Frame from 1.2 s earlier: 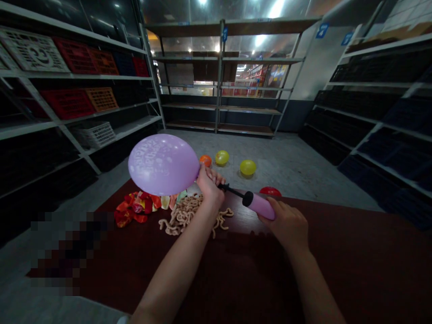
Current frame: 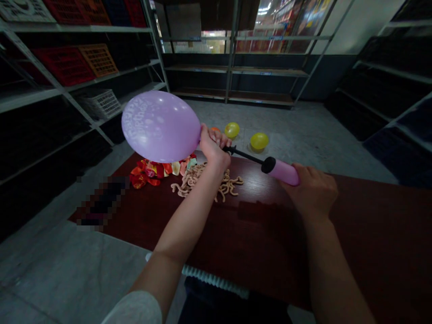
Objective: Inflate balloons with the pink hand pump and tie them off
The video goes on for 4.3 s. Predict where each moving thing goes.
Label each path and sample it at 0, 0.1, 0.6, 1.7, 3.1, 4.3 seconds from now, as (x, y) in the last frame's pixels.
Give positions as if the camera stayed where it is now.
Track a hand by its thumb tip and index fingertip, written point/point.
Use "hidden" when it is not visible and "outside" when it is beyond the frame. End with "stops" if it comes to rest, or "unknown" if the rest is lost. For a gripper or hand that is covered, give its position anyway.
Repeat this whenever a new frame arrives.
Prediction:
purple balloon: (161, 127) (171, 129) (180, 128) (174, 132) (176, 130) (165, 113)
pink hand pump: (279, 170) (273, 170) (264, 169) (266, 170) stops
left hand: (201, 119)/(213, 139) (213, 124)/(223, 144) (220, 127)/(227, 145) (228, 133)/(234, 150) (221, 131)/(223, 147) (212, 122)/(217, 141)
right hand: (281, 175)/(291, 167) (275, 176)/(285, 168) (267, 176)/(277, 167) stops

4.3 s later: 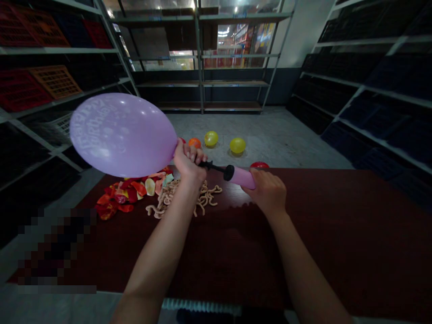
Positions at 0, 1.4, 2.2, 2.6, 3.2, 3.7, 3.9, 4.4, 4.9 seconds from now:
purple balloon: (124, 135) (110, 144) (143, 153) (143, 149) (133, 147) (108, 158) (85, 168) outside (36, 231)
pink hand pump: (240, 176) (242, 176) (240, 179) (242, 177) (239, 177) (229, 187) (239, 206) (260, 249) (252, 262)
left hand: (179, 137)/(186, 155) (169, 135)/(175, 152) (197, 145)/(206, 163) (187, 143)/(193, 160) (184, 140)/(193, 158) (176, 147)/(188, 170) (163, 156)/(171, 178) (140, 190)/(153, 220) (174, 205)/(183, 241)
right hand: (244, 182)/(250, 172) (247, 181)/(253, 171) (243, 184)/(249, 175) (250, 181)/(255, 172) (245, 182)/(249, 170) (235, 192)/(234, 176) (247, 207)/(244, 190) (265, 245)/(264, 222) (259, 266)/(260, 236)

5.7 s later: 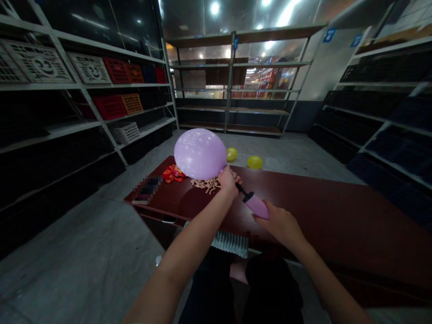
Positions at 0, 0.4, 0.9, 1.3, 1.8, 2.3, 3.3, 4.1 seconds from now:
purple balloon: (200, 154) (227, 142) (218, 141) (234, 146) (211, 144) (211, 148) hidden (199, 140)
pink hand pump: (255, 204) (256, 217) (276, 237) (259, 201) (258, 212) (261, 222) (263, 237) (256, 203)
left hand: (230, 165)/(230, 173) (247, 165)/(241, 169) (239, 159)/(233, 160) (249, 160)/(241, 165) (232, 155)/(225, 156) (233, 160)/(226, 162) unknown
right hand: (255, 215)/(259, 208) (250, 210)/(249, 214) (274, 224)/(259, 234) (261, 188)/(249, 193) (264, 199)/(247, 204) (263, 206)/(248, 214) (263, 222)/(248, 231) (242, 193)/(241, 185)

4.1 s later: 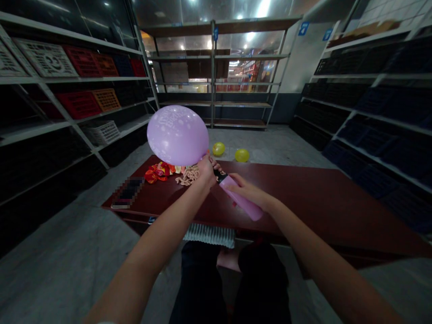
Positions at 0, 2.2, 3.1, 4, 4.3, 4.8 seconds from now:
purple balloon: (178, 136) (235, 135) (239, 142) (238, 148) (239, 146) (238, 143)
pink hand pump: (238, 195) (229, 192) stops
beige twist tie: hidden hidden hidden (215, 155) (225, 154) (236, 158)
right hand: (223, 187)/(223, 179) (229, 162)/(226, 164) (234, 157)/(234, 160) (230, 162)/(229, 164) (231, 160)/(230, 162) (233, 158)/(231, 158)

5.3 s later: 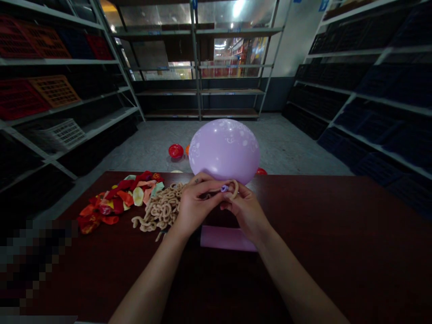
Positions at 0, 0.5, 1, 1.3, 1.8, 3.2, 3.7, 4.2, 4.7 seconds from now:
purple balloon: (224, 151) (221, 159) (211, 165) (212, 164) (222, 162) (214, 147) (217, 161) (231, 158) (228, 160)
beige twist tie: (234, 187) (229, 185) (231, 189) (228, 191) hidden hidden (223, 194) (234, 195) (232, 197)
left hand: (228, 193)/(229, 183) (218, 189)/(224, 186) (223, 203)/(234, 198) (219, 199)/(226, 197) (221, 198)/(228, 194) (222, 202)/(232, 199) (217, 193)/(219, 191) (224, 195)/(226, 193) (225, 195)/(225, 198)
right hand: (224, 191)/(225, 188) (224, 186)/(219, 185) (229, 183)/(223, 194) (222, 191)/(219, 195) (231, 182)/(217, 189) (227, 188)/(226, 194) (228, 190)/(232, 201) (232, 187)/(234, 203) (229, 193)/(224, 187)

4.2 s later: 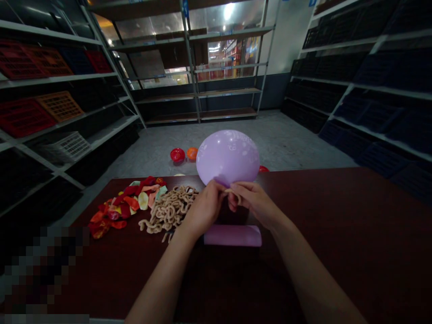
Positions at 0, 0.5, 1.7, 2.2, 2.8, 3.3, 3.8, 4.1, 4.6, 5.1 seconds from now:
purple balloon: (227, 158) (225, 161) (231, 165) (229, 165) (229, 165) (229, 167) (229, 168) (228, 167) (231, 164) (224, 161)
beige twist tie: (233, 193) (231, 195) (222, 190) (221, 177) (218, 179) (215, 180) (216, 180) (210, 187) (226, 185) (227, 185)
left hand: (224, 194)/(225, 192) (223, 194)/(224, 196) (225, 191)/(219, 195) (219, 185)/(216, 180) (224, 186)/(221, 187) (220, 183)/(214, 190) (221, 182)/(215, 185) (222, 183)/(207, 184) (225, 188)/(228, 180) (224, 187)/(224, 187)
right hand: (230, 185)/(233, 200) (227, 191)/(223, 186) (218, 204)/(216, 198) (221, 192)/(222, 193) (224, 191)/(223, 191) (220, 193)/(216, 192) (218, 194)/(218, 194) (220, 191)/(219, 192) (227, 186)/(225, 186) (228, 189)/(227, 188)

